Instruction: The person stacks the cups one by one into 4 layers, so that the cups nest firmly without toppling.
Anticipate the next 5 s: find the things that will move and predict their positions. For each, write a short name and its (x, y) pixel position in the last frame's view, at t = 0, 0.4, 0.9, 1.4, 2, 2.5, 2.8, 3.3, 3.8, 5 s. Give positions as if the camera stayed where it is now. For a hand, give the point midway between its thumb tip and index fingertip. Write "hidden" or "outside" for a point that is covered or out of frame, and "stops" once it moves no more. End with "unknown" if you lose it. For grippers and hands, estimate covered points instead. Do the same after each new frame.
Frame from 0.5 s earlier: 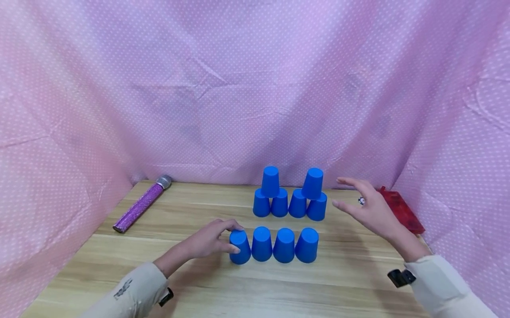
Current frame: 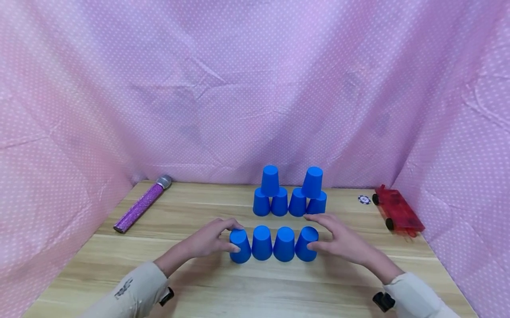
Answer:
blue plastic cup: (240, 246) (240, 247) (240, 246) (240, 246) (237, 234) (243, 197) (258, 179) (281, 165) (292, 167) (291, 176)
left hand: (239, 242) (239, 242) (239, 241) (239, 241) (236, 228) (240, 191) (254, 171) (278, 154) (293, 156) (296, 168)

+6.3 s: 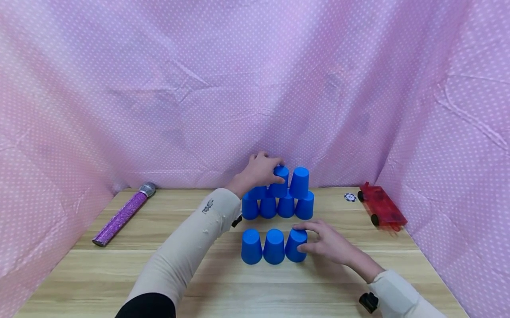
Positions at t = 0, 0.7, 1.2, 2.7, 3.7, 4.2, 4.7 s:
left hand: (283, 173) (282, 173) (282, 171) (245, 232) (250, 239) stops

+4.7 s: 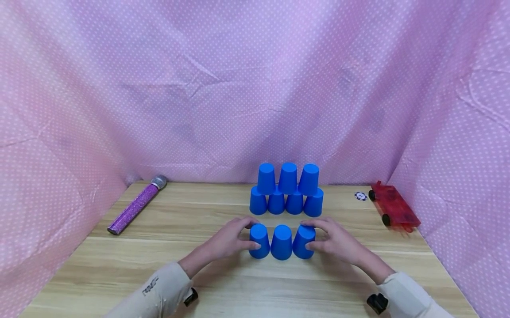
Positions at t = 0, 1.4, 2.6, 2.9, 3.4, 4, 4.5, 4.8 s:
blue plastic cup: (304, 242) (315, 162) (301, 154) stops
right hand: (303, 234) (317, 151) (303, 142) (302, 142) (302, 144) (319, 138) (291, 217) (281, 232)

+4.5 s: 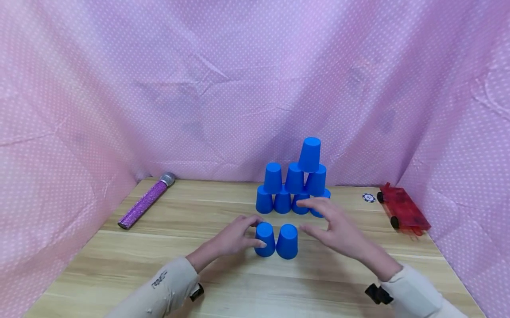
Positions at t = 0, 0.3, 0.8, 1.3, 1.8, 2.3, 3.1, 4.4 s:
blue plastic cup: (265, 239) (265, 240) (265, 240) (265, 240) (265, 240) (261, 217) (275, 149) (285, 154)
left hand: (264, 236) (264, 236) (264, 236) (264, 237) (265, 236) (260, 212) (274, 141) (286, 144)
right hand: (298, 216) (288, 231) (285, 236) stops

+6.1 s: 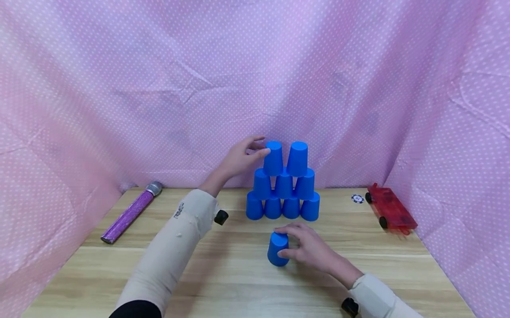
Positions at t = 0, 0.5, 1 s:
left hand: (264, 144) (245, 187) (254, 204)

